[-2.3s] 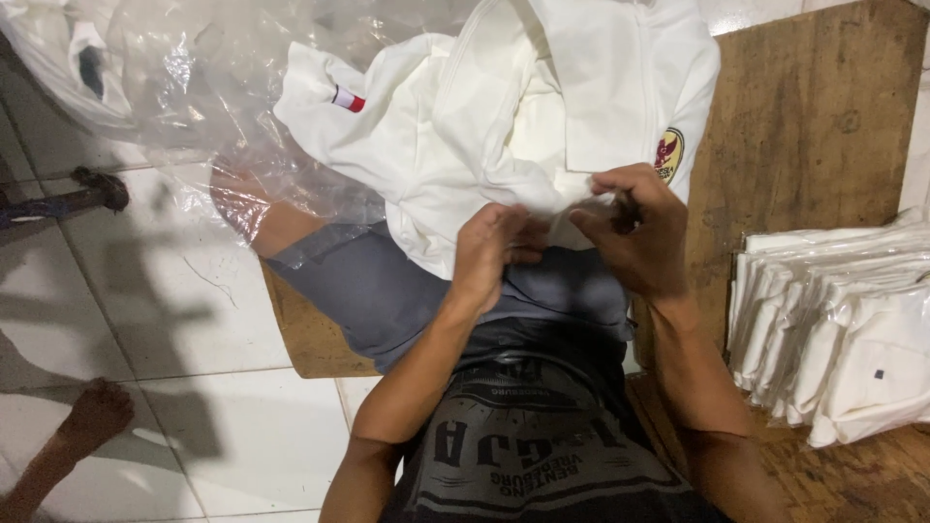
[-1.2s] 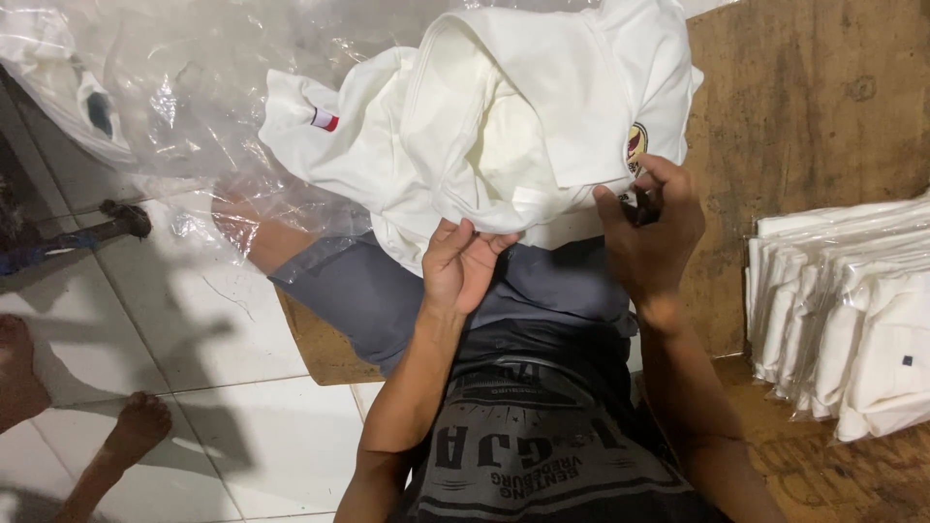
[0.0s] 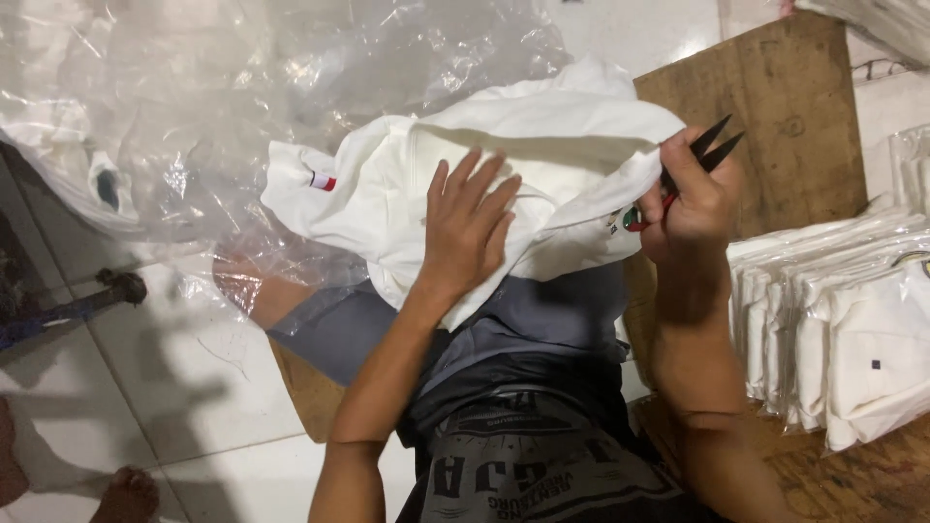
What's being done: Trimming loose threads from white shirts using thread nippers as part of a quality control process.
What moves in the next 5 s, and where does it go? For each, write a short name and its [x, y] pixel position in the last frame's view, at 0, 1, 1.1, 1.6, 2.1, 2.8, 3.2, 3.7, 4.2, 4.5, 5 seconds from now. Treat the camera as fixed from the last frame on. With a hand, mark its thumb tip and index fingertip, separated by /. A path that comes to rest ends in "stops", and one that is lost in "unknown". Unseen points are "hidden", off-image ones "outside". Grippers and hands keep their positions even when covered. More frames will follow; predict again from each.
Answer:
white polo shirt with badges: [487, 196] [520, 199] [522, 201] [527, 203] [502, 194] [540, 200] [561, 190] [590, 197] [591, 192] stops
black thread nippers: [697, 157] [699, 194] [700, 197] [705, 184] [595, 242] [655, 270] [671, 260] [701, 258] [705, 258] [700, 259] [698, 261]
left hand: [509, 210]/[513, 186] [635, 101]/[615, 121] [633, 101]/[615, 118] [599, 141]/[588, 135] [520, 237]/[521, 232] [600, 267]/[612, 256] [615, 247]/[630, 242] [657, 241]/[677, 230] [650, 253]/[656, 241] [651, 254]/[657, 244] [666, 246]/[678, 244]
right hand: [667, 132]/[671, 184] [631, 215]/[653, 189] [628, 215]/[647, 188] [661, 166]/[672, 174] [556, 232]/[577, 258] [608, 239]/[611, 239] [618, 237]/[630, 250] [647, 232]/[653, 247] [646, 234]/[652, 231] [641, 238]/[648, 225] [635, 246]/[644, 231]

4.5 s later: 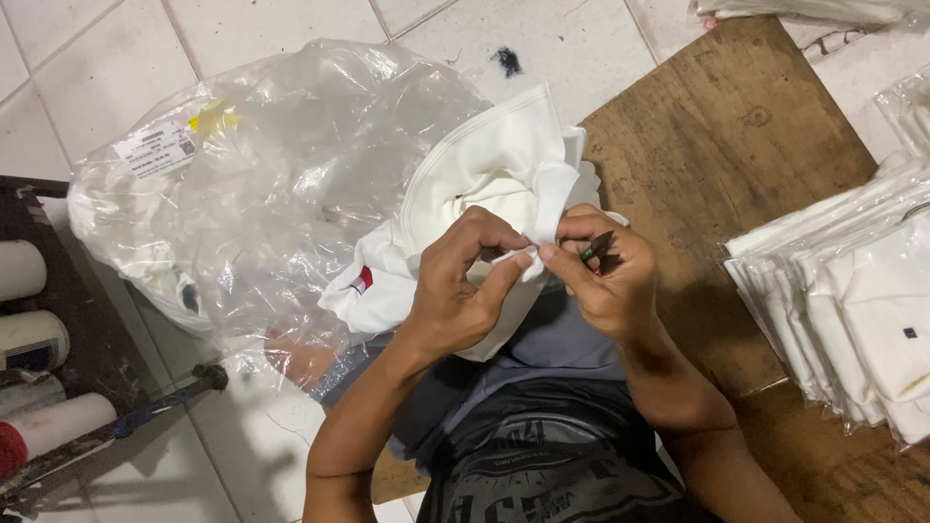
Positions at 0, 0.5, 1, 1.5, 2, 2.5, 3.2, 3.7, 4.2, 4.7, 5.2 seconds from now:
white polo shirt with badges: [472, 218] [471, 213] [479, 207] [498, 227] [492, 242] [491, 248] [450, 229] [479, 231] [452, 243] [445, 243] [443, 247]
black thread nippers: [596, 250] [597, 253] [594, 250] [621, 244] [606, 260] [578, 278] [605, 268] [610, 245] [587, 212] [614, 211] [593, 246]
left hand: [526, 252]/[524, 243] [534, 243]/[539, 239] [535, 228]/[543, 221] [554, 237]/[565, 233] [544, 239]/[556, 245] [536, 239]/[551, 241] [543, 236]/[558, 232] [501, 286]/[485, 258] [477, 294]/[482, 277] [493, 313]/[498, 315] [486, 335]/[499, 335]
right hand: [541, 244]/[544, 232] [541, 251]/[543, 237] [537, 233]/[544, 229] [557, 243]/[568, 239] [556, 242]/[569, 247] [565, 248]/[559, 255] [555, 235]/[576, 248] [571, 252]/[578, 232] [543, 216]/[549, 208] [582, 204]/[571, 203] [549, 244]/[551, 231]

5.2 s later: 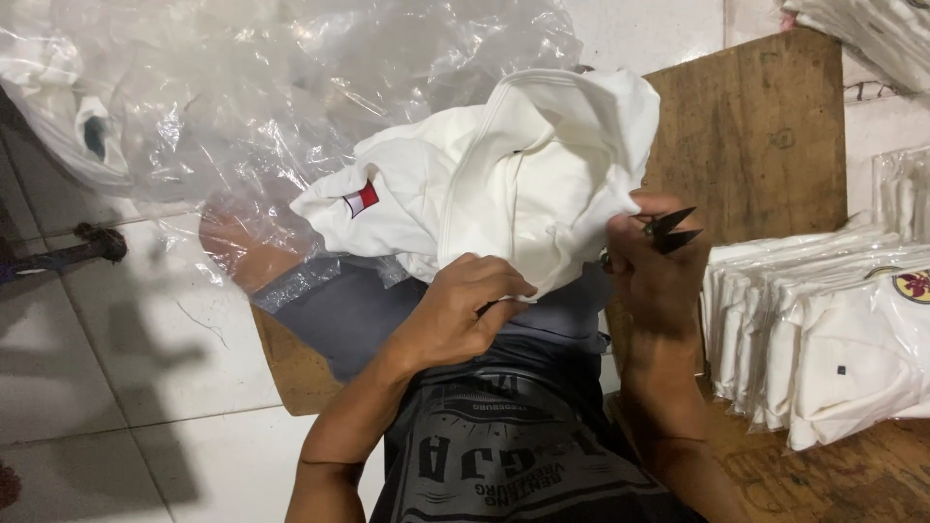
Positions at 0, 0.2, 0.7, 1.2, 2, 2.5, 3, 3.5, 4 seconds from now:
white polo shirt with badges: [494, 182] [493, 185] [497, 176] [510, 165] [513, 164] [516, 170] [522, 160] stops
black thread nippers: [664, 232] [623, 240] [645, 235] [611, 247] [624, 243] [636, 237] [648, 263] [627, 249] [623, 248]
left hand: [521, 295]/[535, 299] [521, 290]/[531, 287] [559, 230]/[566, 213] [559, 223]/[562, 212] [572, 212]/[574, 206] [591, 217]/[623, 187] [589, 218]/[598, 206] [586, 200]/[594, 202] [581, 208]/[595, 201]
right hand: [614, 214]/[621, 201] [577, 232]/[587, 221] [600, 219]/[597, 206] [582, 213]/[576, 209] [579, 217]/[577, 203] [577, 235]/[585, 221] [599, 222]/[599, 222] [583, 222]/[597, 197] [583, 222]/[585, 210]

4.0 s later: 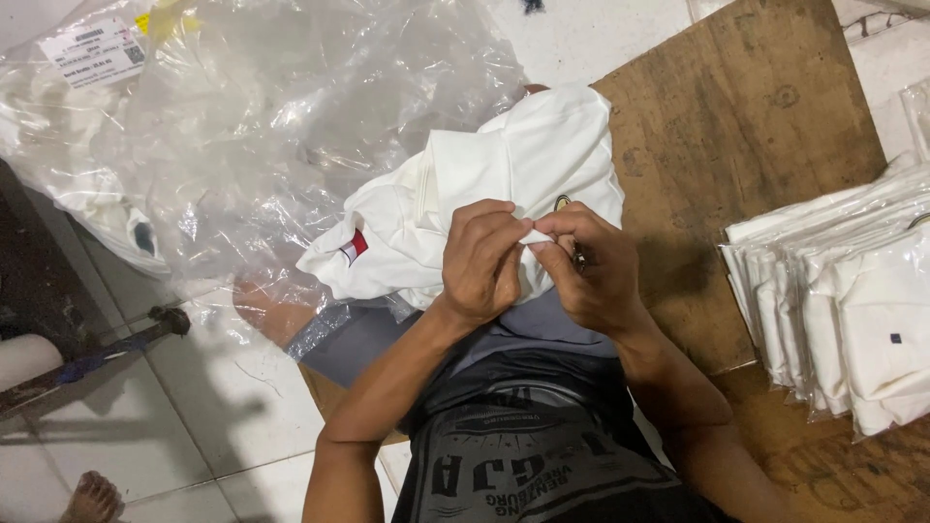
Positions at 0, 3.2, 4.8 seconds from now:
white polo shirt with badges: [472, 189] [752, 146] [752, 146]
black thread nippers: [580, 257] [664, 168] hidden
large clear plastic bag: [254, 138] [349, 143] [367, 256]
bunch of crumpled white shirts: hidden [193, 144] [189, 206]
left hand: [521, 230]/[529, 221] [297, 152]/[296, 150] [72, 5]/outside
right hand: [537, 238]/[535, 228] [624, 174]/[630, 154] [289, 37]/outside

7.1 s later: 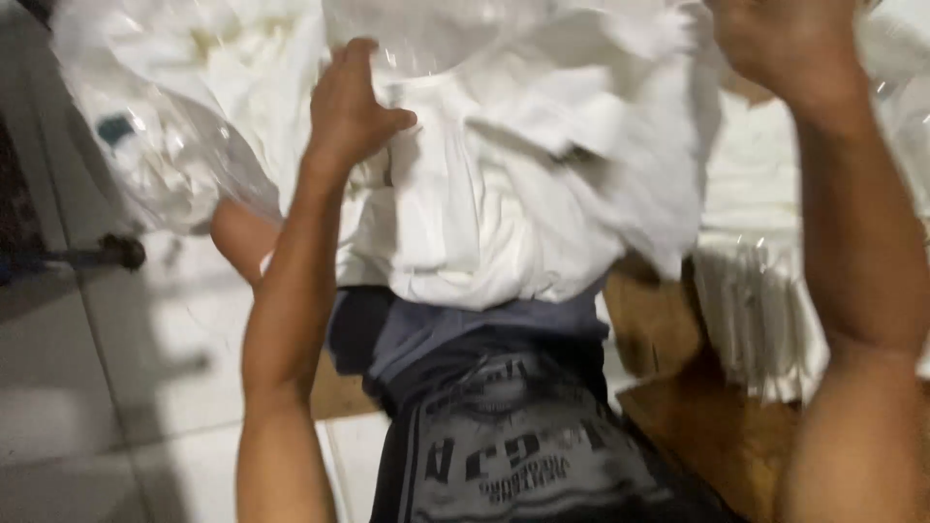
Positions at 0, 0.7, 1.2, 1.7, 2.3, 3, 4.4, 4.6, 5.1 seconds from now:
black thread nippers: hidden [677, 242] [573, 124] [574, 214] [562, 197] [566, 201] [576, 222] [567, 223] [521, 193]
white polo shirt with badges: [530, 182] [517, 233] [509, 210] [515, 195] [523, 182] [521, 166] stops
left hand: [422, 125]/[394, 58] [503, 280]/[498, 259] [492, 159]/[514, 166] [483, 168]/[496, 170] [485, 162]/[493, 161] [502, 186]/[504, 181] [494, 211]/[496, 214] stops
right hand: [684, 47]/[709, 43] [636, 244]/[640, 231] [515, 133]/[532, 83] [542, 205]/[545, 193] [517, 192]/[529, 159] [514, 201]/[530, 170] [568, 212]/[543, 202] [548, 229]/[552, 200] [526, 191]/[522, 184]

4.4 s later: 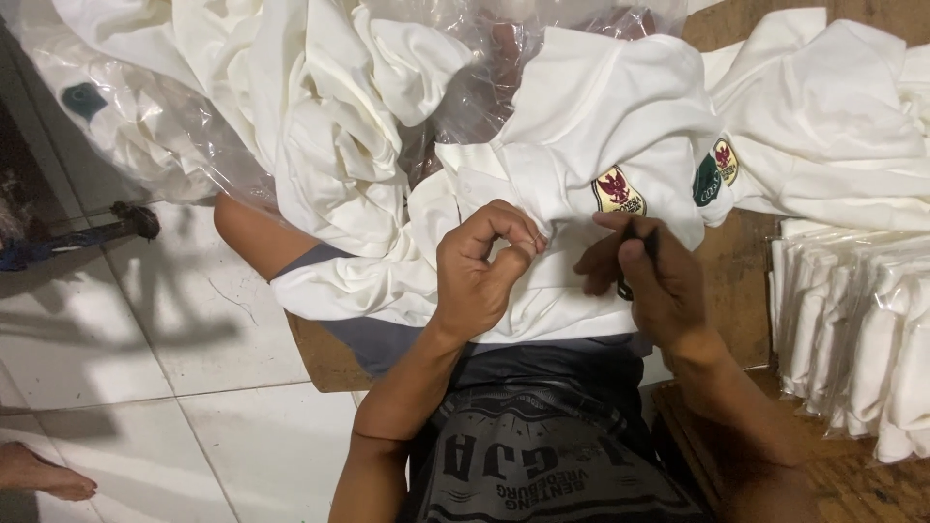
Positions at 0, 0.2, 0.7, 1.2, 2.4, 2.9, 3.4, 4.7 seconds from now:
black thread nippers: [636, 259] [624, 256] [566, 226] [653, 227] [677, 195] [596, 219] [574, 207] [506, 214]
white polo shirt with badges: [559, 189] [558, 190] [565, 186] [550, 192] [546, 210] [535, 206] [541, 195] [525, 195]
left hand: [529, 242]/[530, 248] [530, 241]/[530, 247] [533, 243]/[533, 250] [262, 161]/[277, 150] [491, 168]/[493, 112] [459, 185]/[460, 178] [504, 197]/[486, 195] [485, 193]/[490, 202]
right hand: [627, 246]/[595, 222] [598, 261]/[607, 223] [573, 220]/[569, 216] [597, 227]/[630, 194] [619, 170]/[662, 131] [559, 194]/[560, 177] [523, 209]/[522, 154] [510, 226]/[516, 205]

